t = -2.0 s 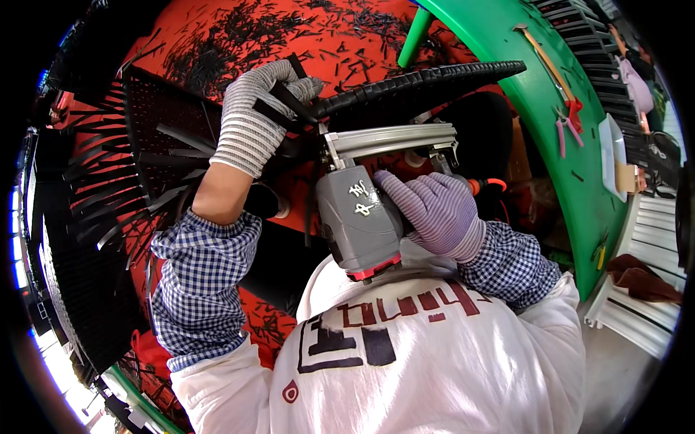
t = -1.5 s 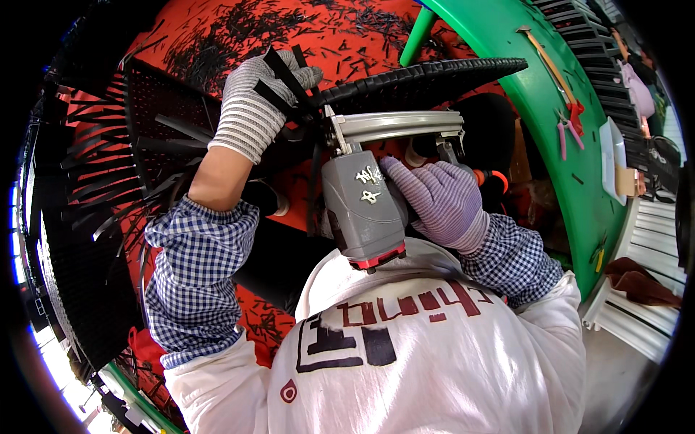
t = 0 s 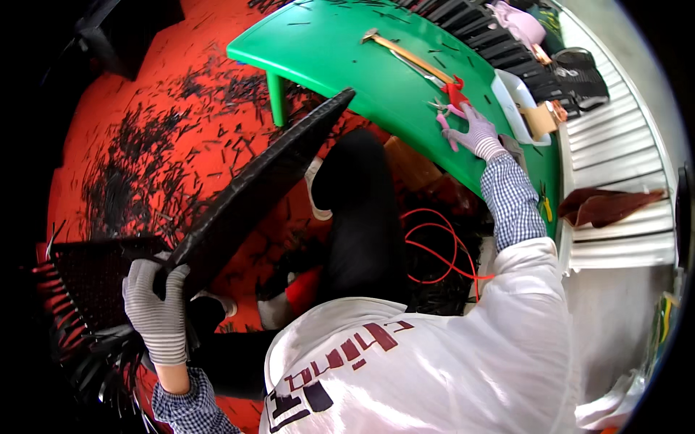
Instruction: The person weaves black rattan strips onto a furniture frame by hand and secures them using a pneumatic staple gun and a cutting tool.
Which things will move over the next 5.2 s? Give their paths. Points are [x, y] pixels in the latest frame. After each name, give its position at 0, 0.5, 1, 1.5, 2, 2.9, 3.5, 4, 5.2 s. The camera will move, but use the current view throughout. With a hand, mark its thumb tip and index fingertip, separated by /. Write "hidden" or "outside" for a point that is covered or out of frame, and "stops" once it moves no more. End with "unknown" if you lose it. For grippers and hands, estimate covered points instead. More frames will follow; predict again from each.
pink-handled cutters: [446, 118] [358, 136] [225, 233] [447, 97] [448, 112] stops
black woven rattan furniture frame: [198, 252] [187, 269] [186, 268] [191, 271] [195, 276] [210, 275] [212, 280] [209, 274] [223, 278]
left hand: [177, 269]/[164, 267] [204, 269]/[176, 262] [205, 264]/[180, 254] [196, 271]/[185, 257] [204, 277]/[189, 256] [219, 278]/[200, 268] [218, 283]/[199, 269] [212, 280]/[198, 259] [216, 271]/[223, 245]
right hand: [448, 128]/[465, 99] [357, 149]/[344, 100] [249, 231]/[215, 197] [431, 101]/[447, 88] [248, 278]/[221, 275] [219, 294]/[209, 294] [202, 252]/[218, 241] [169, 245]/[165, 235] [248, 283]/[223, 290]

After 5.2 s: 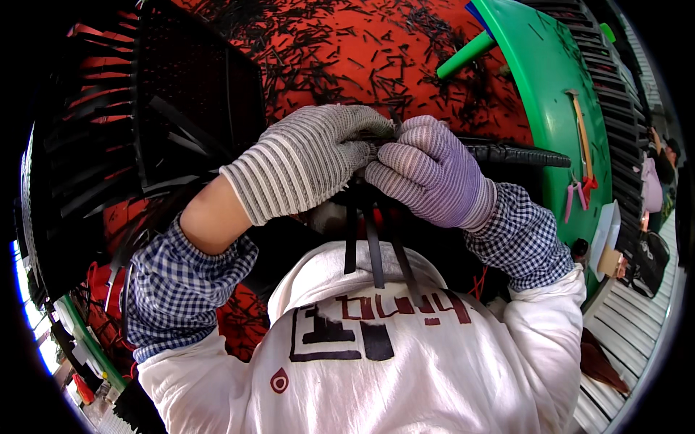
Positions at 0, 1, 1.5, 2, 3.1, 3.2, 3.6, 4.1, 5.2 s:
grey pneumatic staple gun: [580, 251] [580, 251] [580, 251] [580, 251] [580, 251] [580, 251] [577, 253] [573, 255] [403, 226]
black woven rattan furniture frame: [364, 157] [316, 178] [332, 167] [350, 146] [375, 123] [374, 114] [363, 98] [350, 99] [367, 108]
left hand: [364, 145]/[383, 127] [147, 180]/[166, 137] [164, 199]/[195, 178] [362, 205]/[376, 172] [384, 131]/[368, 117] [379, 121]/[365, 108] [356, 85]/[348, 61] [349, 68]/[337, 58] [388, 79]/[366, 78]
right hand: [389, 185]/[365, 171] [402, 246]/[397, 241] [397, 251]/[388, 252] [400, 236]/[408, 216] [373, 72]/[373, 72] [451, 24]/[442, 19] [582, 235]/[593, 240] [559, 263]/[565, 269] [429, 231]/[417, 190]

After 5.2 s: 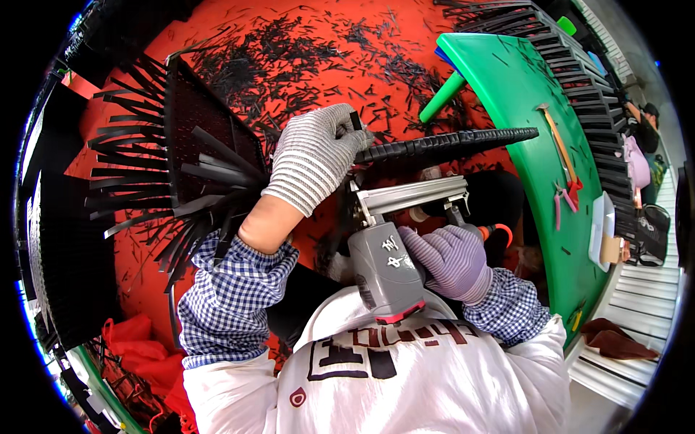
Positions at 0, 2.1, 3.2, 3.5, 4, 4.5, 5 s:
grey pneumatic staple gun: [393, 252] [569, 232] hidden hidden hidden [566, 218] [566, 218]
pink-handled cutters: [561, 202] [561, 202] [402, 155] [399, 158] [555, 178] [551, 188] [551, 188]
black woven rattan furniture frame: [353, 161] [357, 160] [338, 158] [338, 160] [344, 166] [349, 171] [355, 183]
left hand: [366, 134]/[349, 135] [333, 160]/[319, 154] [355, 175]/[337, 146] [358, 174]/[341, 145] [353, 174]/[349, 151] [351, 178]/[346, 158] [361, 185]/[351, 166]
right hand: [420, 256]/[403, 222] [561, 238]/[575, 239] [413, 171]/[395, 131] [417, 169]/[401, 131] [543, 172]/[560, 165] [380, 198]/[374, 163] [394, 178]/[389, 172]

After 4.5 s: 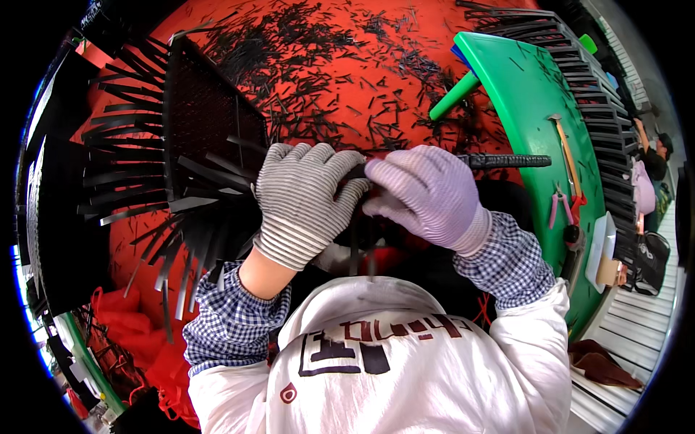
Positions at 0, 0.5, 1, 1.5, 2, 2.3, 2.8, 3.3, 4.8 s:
grey pneumatic staple gun: [571, 240] [571, 240] [571, 240] [571, 240] [571, 240] [571, 240] [571, 240] [571, 240] [593, 243]
black woven rattan furniture frame: [353, 171] [358, 184] [360, 187] [365, 187] [371, 193] [370, 195] [378, 188] [379, 187] [344, 181]
left hand: [354, 178]/[352, 157] [364, 187]/[356, 165] [365, 192]/[352, 170] [353, 197]/[365, 168] [364, 195]/[371, 174] [377, 189]/[390, 173] [367, 187]/[374, 166] [370, 202]/[379, 179] [372, 152]/[356, 147]
right hand: [383, 202]/[381, 167] [402, 186]/[397, 179] [353, 139]/[364, 141] [348, 139]/[366, 144] [398, 193]/[395, 179] [397, 210]/[375, 206] [401, 211]/[393, 199] [398, 222]/[396, 207] [592, 251]/[603, 248]

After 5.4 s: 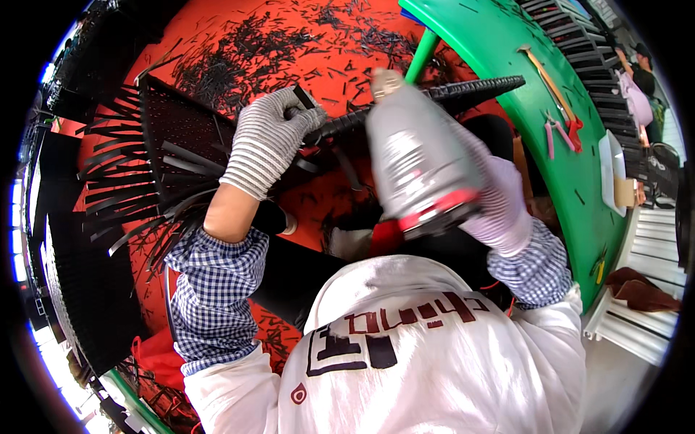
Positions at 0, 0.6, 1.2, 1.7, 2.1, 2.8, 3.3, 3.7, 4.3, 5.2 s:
grey pneumatic staple gun: [421, 157] [364, 212] [364, 210] [437, 191] [579, 195] hidden hidden hidden [582, 189] [582, 189]
pink-handled cutters: [555, 131] [555, 131] [555, 131] [555, 131] [555, 131] [545, 112] [380, 114] [357, 116] [562, 129] [557, 146]
black woven rattan furniture frame: [309, 139] [311, 135] [310, 134] [309, 134] [308, 139] [308, 138] [306, 129] [306, 129] [314, 135] [331, 148]
left hand: [320, 111]/[311, 113] [317, 105]/[306, 108] [317, 103]/[307, 109] [312, 99]/[301, 110] [295, 140]/[275, 132] [322, 143]/[295, 125] [328, 140]/[301, 115] [330, 138]/[303, 110] [311, 140]/[309, 122] [338, 165]/[332, 132]
right hand: [435, 189]/[436, 130] [400, 212]/[374, 182] [399, 208]/[380, 177] [456, 203]/[455, 162] [572, 208]/[586, 208] [540, 122]/[546, 102] [394, 126]/[371, 77] [377, 125]/[349, 87] [548, 126]/[564, 116] [358, 166]/[345, 148]

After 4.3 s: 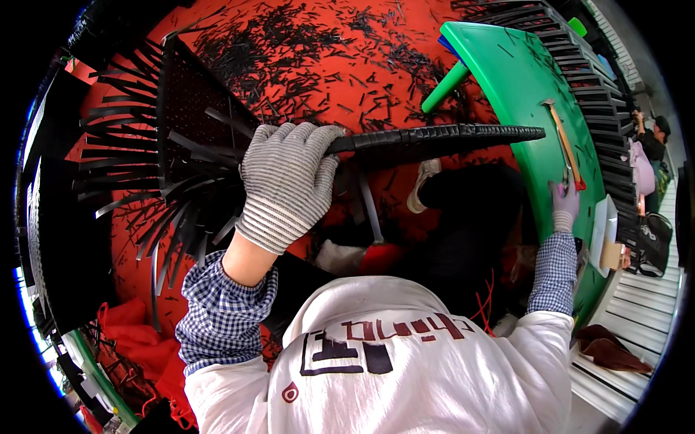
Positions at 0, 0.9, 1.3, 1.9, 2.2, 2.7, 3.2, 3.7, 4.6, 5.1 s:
pink-handled cutters: [565, 184] [558, 202] stops
black woven rattan furniture frame: [337, 146] [350, 163] [354, 171] [349, 185] [356, 182] [368, 182] [364, 174] [367, 178] [349, 176] [351, 169]
left hand: [332, 151]/[334, 131] [353, 182]/[355, 148] [362, 183]/[348, 160] [353, 192]/[346, 164] [344, 193]/[356, 162] [361, 187]/[369, 170] [362, 177]/[370, 158] [371, 165]/[375, 160] [346, 180]/[346, 156] [356, 174]/[339, 158]
right hand: [552, 178]/[569, 172] [374, 188]/[366, 168] [383, 183]/[370, 178] [336, 137]/[358, 146] [336, 142]/[353, 143] [393, 196]/[381, 182] [391, 186]/[381, 173] [386, 192]/[371, 186] [359, 159]/[355, 152] [348, 143]/[350, 137]

